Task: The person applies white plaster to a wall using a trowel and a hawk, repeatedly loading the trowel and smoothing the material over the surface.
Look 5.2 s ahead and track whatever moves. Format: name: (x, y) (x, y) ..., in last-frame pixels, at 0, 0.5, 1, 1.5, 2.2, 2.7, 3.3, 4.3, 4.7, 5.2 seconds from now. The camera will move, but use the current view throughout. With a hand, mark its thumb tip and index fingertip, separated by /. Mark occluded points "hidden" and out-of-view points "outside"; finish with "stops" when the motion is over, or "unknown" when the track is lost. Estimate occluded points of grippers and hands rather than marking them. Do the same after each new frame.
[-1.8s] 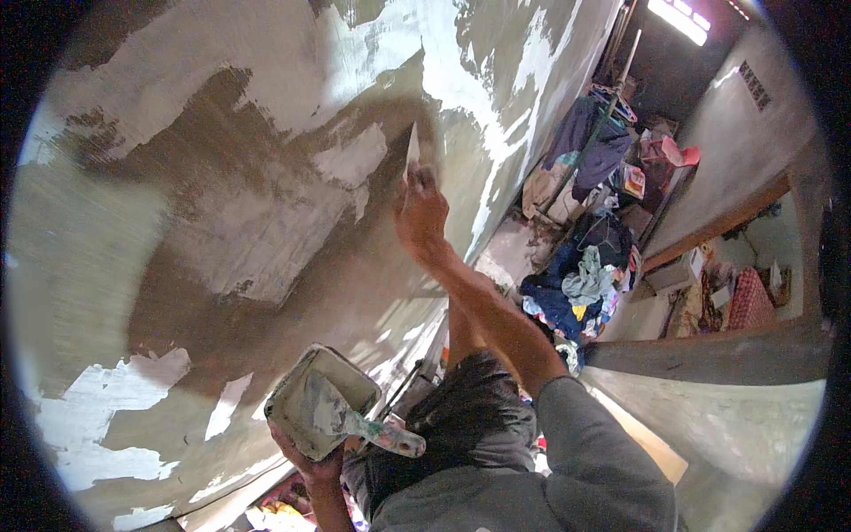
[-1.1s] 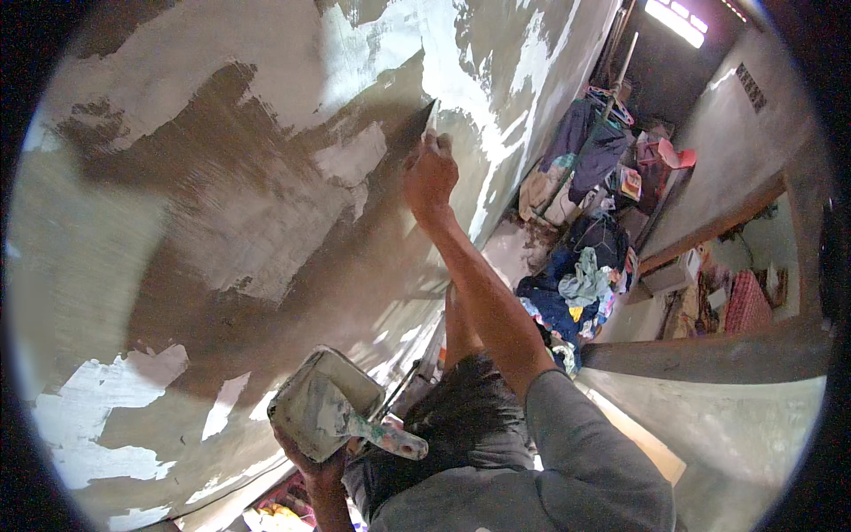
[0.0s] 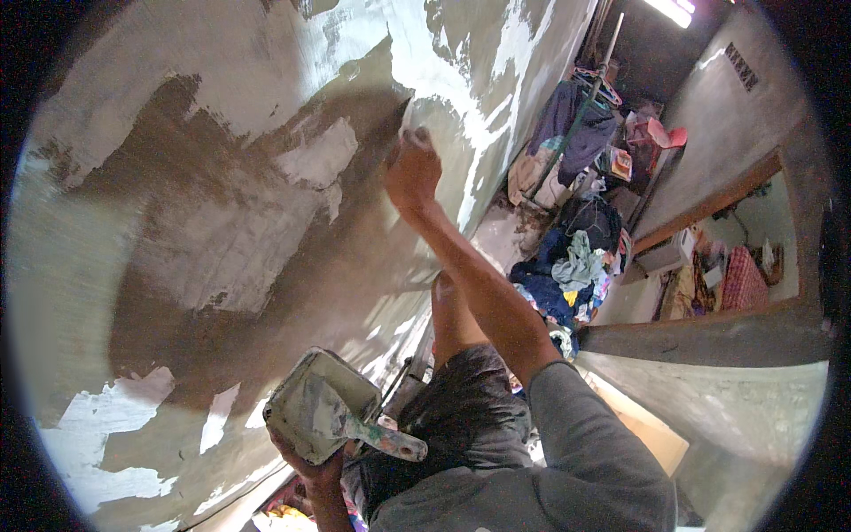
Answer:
metal plastering scraper: (407, 118) (411, 140) (387, 181) (393, 183) (366, 201) (326, 74) outside outside outside hidden
square plaster tray: (320, 404) (322, 407) (313, 423) (306, 432) (275, 463) (280, 443) (290, 421) (296, 417) (296, 417) (255, 483)
putty knife with stained teal handle: (363, 431) (364, 430) (355, 441) (352, 444) (323, 479) (326, 456) (332, 435) (340, 432) (340, 431) (301, 500)
left hand: (338, 426)/(283, 404) (282, 433)/(287, 401) (291, 447)/(283, 413) (277, 447)/(286, 406) (303, 464)/(287, 455) (282, 452)/(264, 422) (241, 445)/(264, 402) (249, 441)/(270, 398) (252, 435)/(271, 405) (278, 484)/(281, 484)
right hand: (399, 139)/(406, 137) (406, 166)/(414, 151) (394, 201)/(400, 179) (401, 203)/(403, 198) (348, 216)/(363, 204) (346, 137)/(346, 95) outside outside (178, 2)/outside unknown

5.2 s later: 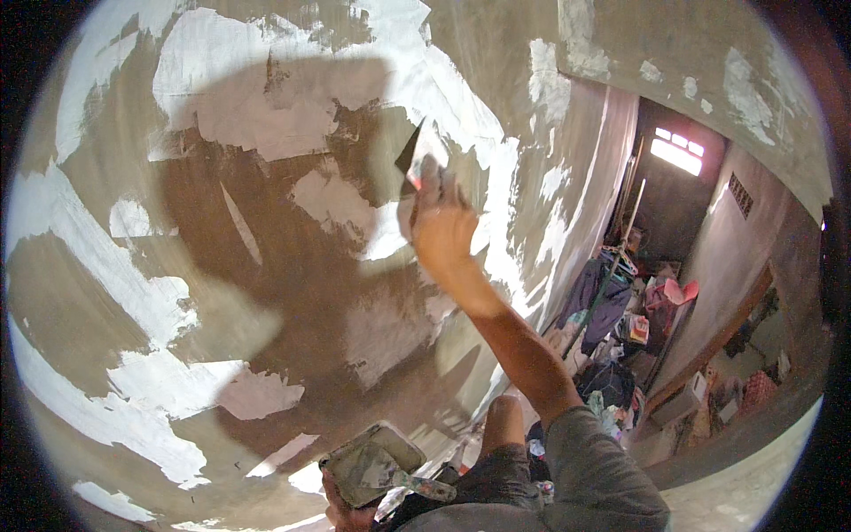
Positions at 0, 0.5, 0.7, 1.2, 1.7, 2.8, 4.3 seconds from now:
metal plastering scraper: (427, 153) (409, 136) (392, 146) (375, 142) (366, 74) outside outside
left hand: (395, 463)/(392, 468) (390, 474)/(371, 454) (388, 475)/(375, 463) (381, 473)/(372, 465) (378, 477)/(367, 466) (374, 476)/(356, 458) (375, 448)/(369, 424)
right hand: (410, 199)/(428, 166) (404, 186)/(412, 143) (395, 188)/(404, 147) (380, 177)/(384, 138) (376, 122)/(375, 77) (361, 16)/outside outside

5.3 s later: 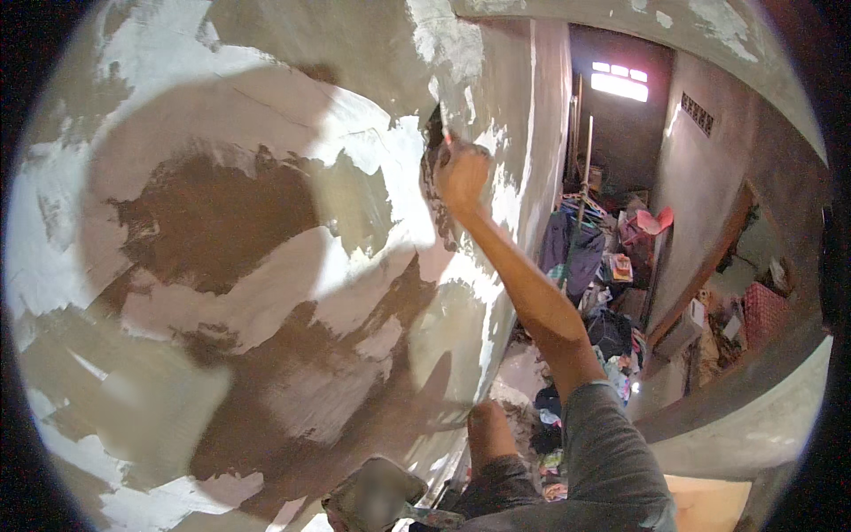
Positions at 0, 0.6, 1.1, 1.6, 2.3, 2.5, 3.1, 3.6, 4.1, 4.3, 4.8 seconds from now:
metal plastering scraper: (444, 125) (461, 158) (464, 239) (463, 235) (447, 237) (448, 225) (471, 232) (468, 227) (461, 197) (464, 204) (471, 181)
square plaster tray: (374, 495) (380, 482) (382, 485) (383, 483) (383, 482) (388, 480) (386, 484) (388, 477) stops
left hand: (348, 482)/(354, 461) (354, 494)/(354, 468) (369, 498)/(344, 476) (357, 492)/(352, 473) (367, 492)/(355, 471) (365, 491)/(353, 472) (374, 497)/(351, 474) (381, 486)/(358, 468) (401, 490)/(359, 468) (364, 491)/(361, 469) (354, 491)/(362, 470)
right hand: (450, 142)/(456, 126) (462, 180)/(466, 165) (461, 257)/(467, 245) (458, 256)/(462, 244) (450, 257)/(452, 234) (447, 257)/(449, 232) (482, 238)/(483, 235) (471, 235)/(475, 235) (471, 209)/(474, 207) (470, 205)/(474, 208) (473, 193)/(474, 194)

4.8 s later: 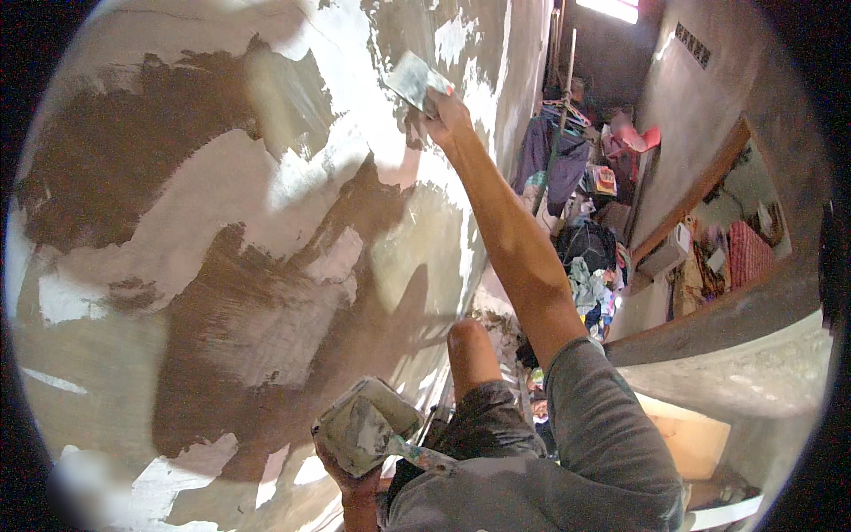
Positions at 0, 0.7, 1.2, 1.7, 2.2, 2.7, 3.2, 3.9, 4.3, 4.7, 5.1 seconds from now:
metal plastering scraper: (416, 81) (394, 77) (399, 77) (408, 29) (427, 212) (402, 226) (402, 220) (408, 220) (398, 218) (409, 216) (402, 218)
square plaster tray: (367, 426) (360, 441) (363, 439) (367, 435) (357, 456) stops
putty knife with stained teal handle: (400, 447) (394, 458) (396, 458) (400, 452) (392, 472) stops
left hand: (326, 447)/(332, 420) (318, 460)/(330, 429) (314, 459)/(333, 430) (319, 454)/(337, 424) (339, 496)/(324, 456) (323, 485)/(326, 454) (314, 479)/(327, 450) (312, 481)/(328, 451) (326, 488)/(323, 458) (314, 480)/(326, 450) (336, 476)/(324, 450)
right hand: (419, 93)/(421, 94) (401, 79)/(407, 84) (404, 81)/(403, 83) (404, 53)/(402, 52) (440, 215)/(434, 212) (412, 232)/(410, 228) (409, 225)/(407, 224) (422, 227)/(420, 223) (408, 222)/(407, 219) (417, 221)/(416, 220) (405, 233)/(407, 227)

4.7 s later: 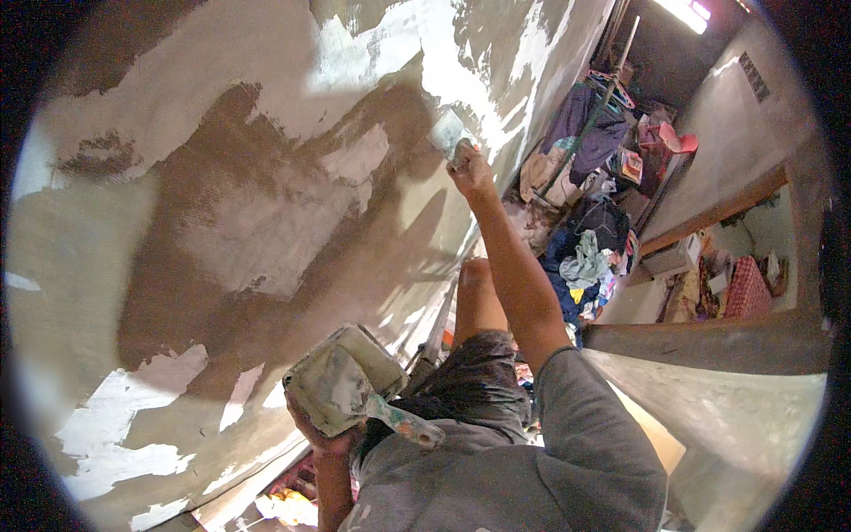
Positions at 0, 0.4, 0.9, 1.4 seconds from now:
metal plastering scraper: (451, 136) (446, 133) (434, 126) (442, 121)
left hand: (287, 402)/(307, 369) (313, 401)/(305, 368) (357, 406)/(298, 372) (347, 399)/(300, 368)
right hand: (458, 143)/(457, 142) (445, 149)/(449, 144) (431, 140)/(438, 125) (438, 132)/(441, 125)

